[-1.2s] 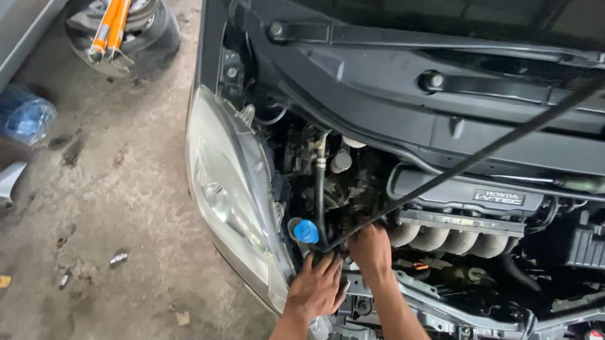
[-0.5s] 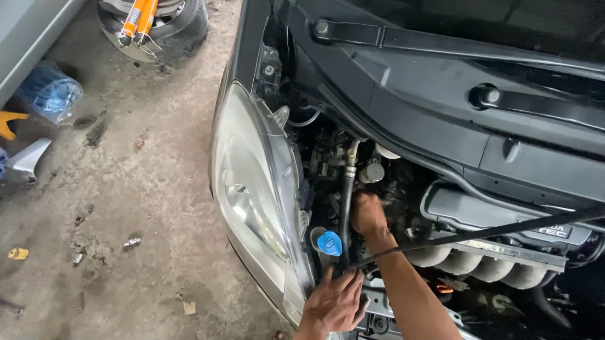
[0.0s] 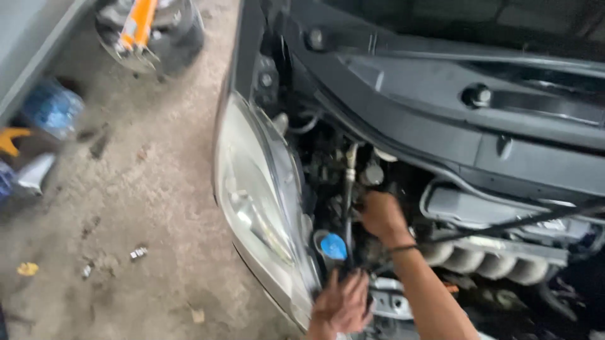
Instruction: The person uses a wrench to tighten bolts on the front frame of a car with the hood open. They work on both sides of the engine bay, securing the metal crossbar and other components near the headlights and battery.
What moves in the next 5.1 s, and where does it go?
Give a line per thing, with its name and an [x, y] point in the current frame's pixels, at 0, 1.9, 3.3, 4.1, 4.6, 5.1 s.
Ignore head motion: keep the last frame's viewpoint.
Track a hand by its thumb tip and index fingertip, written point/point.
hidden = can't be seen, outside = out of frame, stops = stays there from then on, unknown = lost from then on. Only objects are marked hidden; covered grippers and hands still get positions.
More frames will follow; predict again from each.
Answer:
left hand: [371, 310]/[368, 281] [367, 286]/[369, 276] [458, 337]/[451, 319] outside outside outside
right hand: [360, 207]/[367, 211] [326, 161]/[326, 169] outside outside outside outside

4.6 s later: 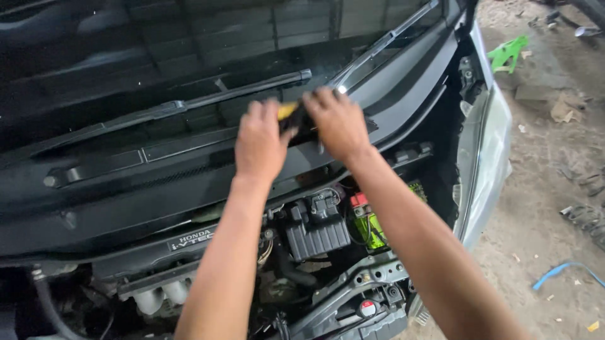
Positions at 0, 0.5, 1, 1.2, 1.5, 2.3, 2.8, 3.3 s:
black cloth bundled with a yellow, red-tipped item: [301, 115] [373, 85] [370, 116] [374, 138] [454, 247] outside [596, 121] [522, 85]
left hand: [291, 129]/[271, 93] [313, 135]/[301, 136] [313, 137]/[306, 135] [368, 175]/[355, 169] [468, 289]/[450, 264] outside [590, 142]/[580, 149] [537, 98]/[523, 108]
right hand: [320, 112]/[304, 94] [373, 93]/[374, 87] [378, 132]/[375, 118] [401, 167]/[400, 139] [516, 284]/[495, 249] outside outside [542, 64]/[561, 65]

